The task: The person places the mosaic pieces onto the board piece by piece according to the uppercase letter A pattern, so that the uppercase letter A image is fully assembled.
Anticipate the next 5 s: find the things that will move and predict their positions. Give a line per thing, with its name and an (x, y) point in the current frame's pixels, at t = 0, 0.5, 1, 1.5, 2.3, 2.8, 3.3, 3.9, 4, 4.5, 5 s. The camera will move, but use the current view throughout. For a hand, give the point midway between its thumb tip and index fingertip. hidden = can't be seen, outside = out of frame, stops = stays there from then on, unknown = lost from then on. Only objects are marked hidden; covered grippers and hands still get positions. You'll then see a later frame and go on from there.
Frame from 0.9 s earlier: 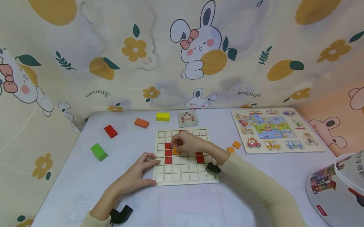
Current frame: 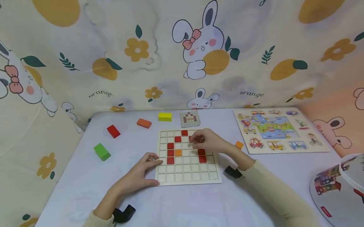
orange square mosaic tile: (233, 150) (233, 150) (232, 152) (194, 149) (186, 152) stops
orange square mosaic tile: (239, 144) (239, 144) (239, 144) (239, 144) (239, 144) (238, 146) (237, 147) (235, 150) (234, 150) (202, 147) (194, 152)
right hand: (195, 145) (232, 151) (231, 154) (196, 148) (187, 151) (217, 138) (237, 144) (235, 150) (233, 151) (204, 146) (195, 149)

